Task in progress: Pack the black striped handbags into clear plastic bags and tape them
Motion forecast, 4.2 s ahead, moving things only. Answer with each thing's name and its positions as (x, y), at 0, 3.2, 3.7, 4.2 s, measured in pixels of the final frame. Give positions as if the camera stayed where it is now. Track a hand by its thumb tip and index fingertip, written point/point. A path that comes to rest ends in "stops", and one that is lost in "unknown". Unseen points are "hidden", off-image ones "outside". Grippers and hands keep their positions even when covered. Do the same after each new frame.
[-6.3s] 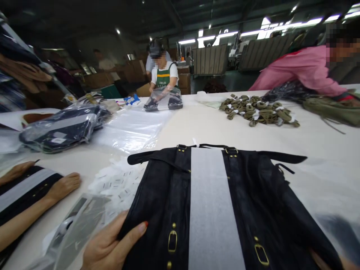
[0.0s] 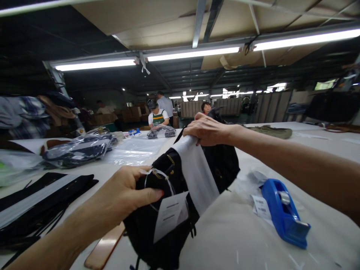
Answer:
black handbag with white stripe and brass buckles: (191, 180) hidden hidden (199, 170)

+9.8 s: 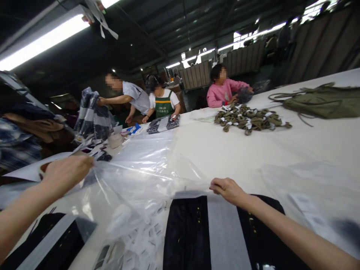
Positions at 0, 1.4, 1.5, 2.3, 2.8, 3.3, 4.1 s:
clear plastic bag: (146, 187) (220, 161) (221, 161) (213, 161) (218, 165) (215, 164) (213, 166)
right hand: (211, 187)/(212, 192) (258, 163)/(259, 162) (259, 162)/(260, 161) (264, 163)/(264, 168) (258, 187)/(260, 184) (260, 184)/(268, 190) (264, 190)/(270, 198)

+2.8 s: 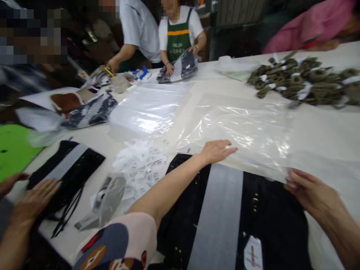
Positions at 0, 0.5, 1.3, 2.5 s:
clear plastic bag: (236, 135) (233, 133) (229, 135) (234, 138)
left hand: (231, 151)/(228, 146) (219, 151)/(218, 153) (257, 167)/(247, 165) (225, 162)/(221, 164)
right hand: (282, 173)/(285, 170) (293, 172)/(295, 180) (297, 181)/(295, 189) (289, 197)/(295, 197)

